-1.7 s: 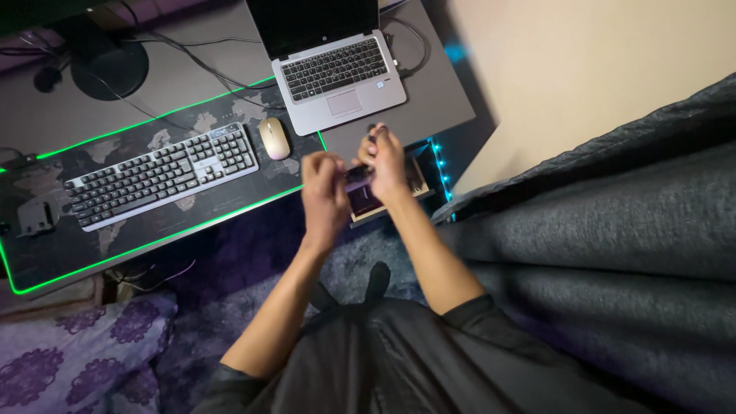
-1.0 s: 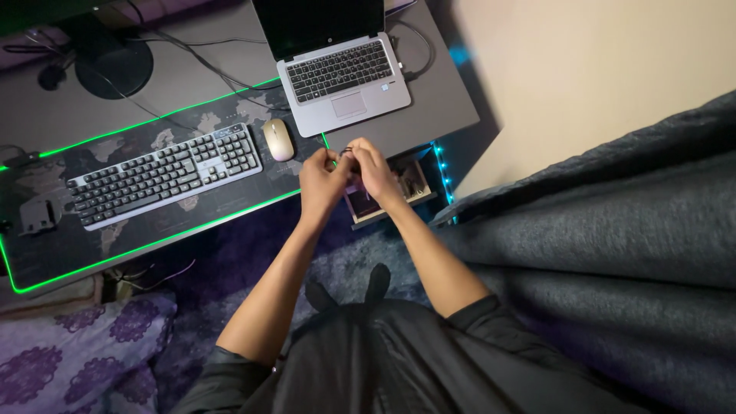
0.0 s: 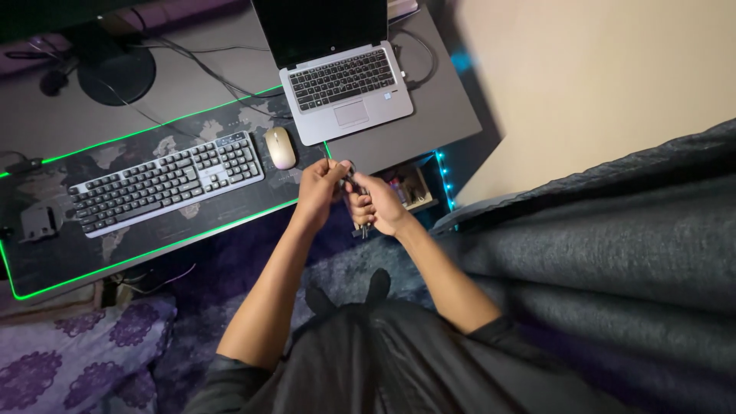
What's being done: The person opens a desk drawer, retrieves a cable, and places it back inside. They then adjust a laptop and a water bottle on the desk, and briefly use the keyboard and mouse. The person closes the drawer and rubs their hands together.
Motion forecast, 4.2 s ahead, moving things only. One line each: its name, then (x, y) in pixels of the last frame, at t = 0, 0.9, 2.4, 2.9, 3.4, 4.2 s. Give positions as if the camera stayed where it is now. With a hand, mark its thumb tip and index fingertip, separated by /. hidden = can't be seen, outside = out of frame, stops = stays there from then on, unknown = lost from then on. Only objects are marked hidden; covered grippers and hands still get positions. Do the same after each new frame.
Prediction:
black coiled cable: (354, 187) (344, 181) (345, 196) (344, 196) (335, 180) (336, 156)
left hand: (344, 162)/(339, 174) (348, 183)/(344, 194) (351, 202)/(350, 211) (348, 197)/(348, 207) (342, 183)/(341, 191) (330, 160)/(330, 161)
right hand: (362, 168)/(354, 190) (354, 173)/(346, 191) (355, 185)/(336, 175) (350, 185)/(335, 188) (343, 173)/(341, 170) (340, 160)/(336, 168)

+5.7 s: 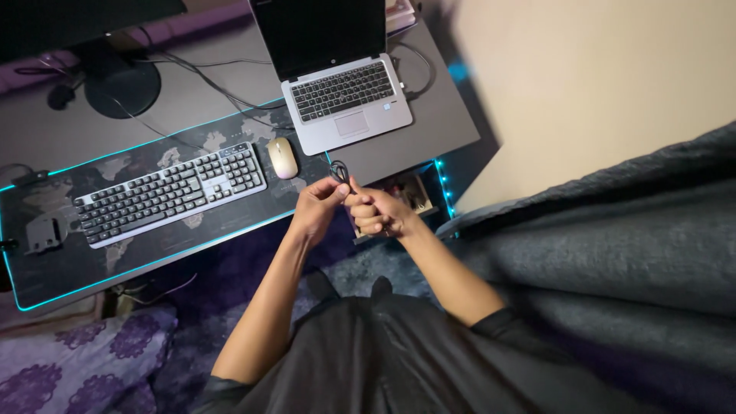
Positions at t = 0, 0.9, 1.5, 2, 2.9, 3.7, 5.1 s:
black coiled cable: (343, 179) (366, 192) (380, 198) (408, 223) (429, 177) (425, 177) hidden
wooden desk drawer: (398, 199) (398, 199) (398, 199) (398, 199) (398, 199) (398, 199) (399, 163)
left hand: (346, 187)/(348, 190) (369, 193)/(381, 193) (388, 193)/(385, 203) (410, 194)/(402, 198) (426, 174)/(425, 174) (392, 200)/(398, 207) (368, 170)/(377, 164)
right hand: (357, 177)/(369, 200) (384, 196)/(395, 214) (396, 200)/(394, 218) (415, 199)/(406, 198) (436, 162)/(436, 162) (419, 198)/(421, 204) (421, 158)/(411, 157)

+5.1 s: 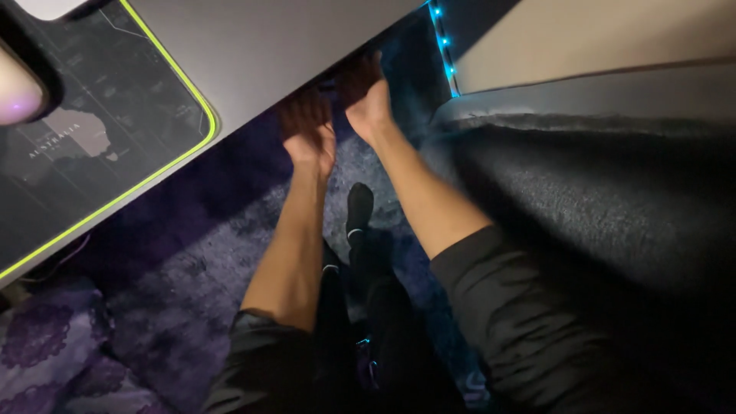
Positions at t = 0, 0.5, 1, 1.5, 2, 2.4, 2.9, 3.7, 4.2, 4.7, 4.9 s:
left hand: (279, 104)/(294, 83) (306, 102)/(310, 84) (281, 95)/(293, 74) (295, 117)/(304, 101) (287, 121)/(298, 100) (283, 110)/(296, 93) (276, 115)/(289, 92) (247, 127)/(273, 83) (300, 124)/(300, 106) (307, 106)/(299, 102) (313, 116)/(305, 119)
right hand: (378, 54)/(357, 58) (350, 68)/(339, 71) (367, 63)/(350, 58) (363, 88)/(356, 84) (358, 79)/(346, 76) (358, 71)/(338, 66) (348, 72)/(334, 66) (385, 55)/(337, 42) (344, 111)/(342, 97) (330, 108)/(324, 77) (316, 107)/(316, 71)

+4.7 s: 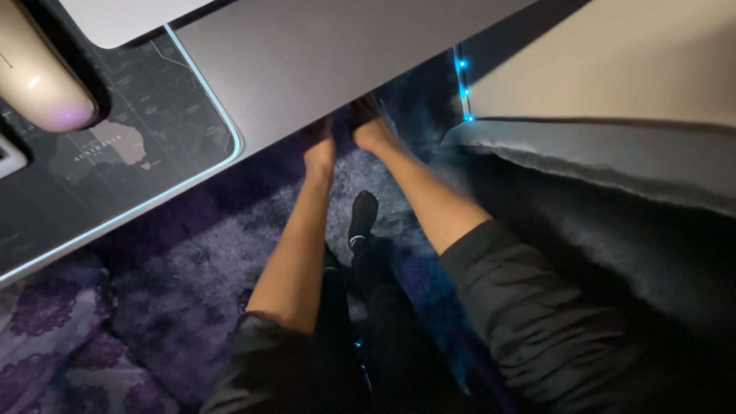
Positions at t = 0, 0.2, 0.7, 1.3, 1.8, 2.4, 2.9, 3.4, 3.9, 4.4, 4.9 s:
silver laptop: (127, 16) (127, 16) (127, 16) (127, 16) outside outside outside outside outside outside outside
left hand: (328, 117)/(319, 110) (332, 126)/(323, 127) (325, 186)/(316, 169) (174, 135)/(177, 127) (127, 74)/(172, 79) outside outside outside (162, 65)/outside (174, 75)/outside (172, 79)/outside
right hand: (351, 121)/(348, 88) (336, 118)/(341, 81) (350, 149)/(341, 144) (303, 57)/(305, 26) outside/(294, 23) outside outside outside outside unknown

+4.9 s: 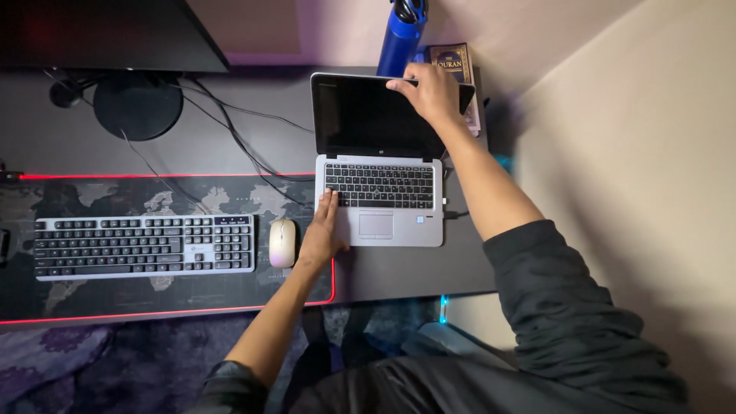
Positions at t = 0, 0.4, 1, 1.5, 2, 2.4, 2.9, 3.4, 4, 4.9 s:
silver laptop: (379, 167) (378, 164) (374, 161) (374, 161) (377, 148) (375, 145) (376, 143) (379, 146) (370, 168) (367, 177)
blue water bottle: (401, 39) (401, 39) (402, 36) (401, 27) (401, 27) (401, 27) (397, 37) (393, 67) stops
left hand: (345, 250)/(334, 191) (345, 250)/(332, 191) (341, 247)/(330, 189) (353, 209)/(339, 166) (364, 74)/(358, 51) (369, 68)/(368, 71) (375, 69)/(370, 74) (360, 72)/(364, 66) (331, 214)/(308, 191) (298, 220)/(302, 211)
right hand: (387, 87)/(409, 86) (403, 34)/(437, 11) (395, 30)/outside (402, 55)/(421, 22) (397, 68)/(407, 68) (407, 45)/(415, 43) (389, 20)/outside (412, 29)/outside (414, 201)/(430, 184) (425, 220)/(429, 203)

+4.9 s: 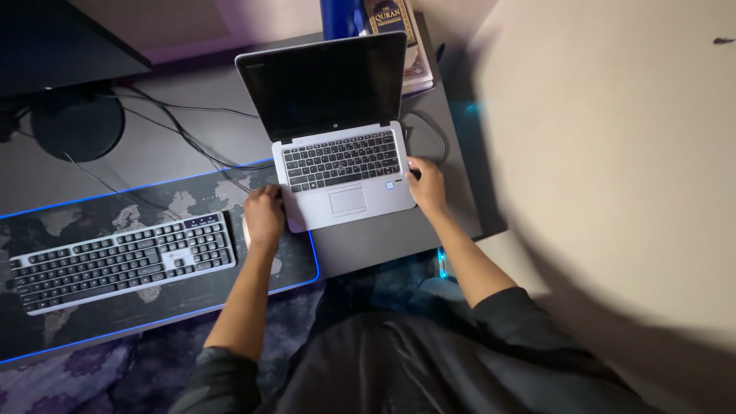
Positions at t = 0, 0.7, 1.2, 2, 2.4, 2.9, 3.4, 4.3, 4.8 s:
silver laptop: (338, 141) (337, 147) (340, 157) (290, 174) stops
left hand: (277, 199)/(278, 188) (303, 211)/(283, 189) (332, 246)/(312, 224) (241, 293)/(233, 280) (182, 323)/(176, 311) (149, 334)/(125, 319) (140, 334)/(95, 321) (204, 377)/(199, 343) (96, 360)/(110, 328)
right hand: (407, 175)/(408, 157) (396, 155)/(405, 135) (378, 221)/(393, 195) (294, 252)/(297, 229) (233, 278)/(241, 243) (211, 284)/(217, 256) (195, 307)/(220, 267) (217, 336)/(223, 317) (116, 392)/(114, 356)

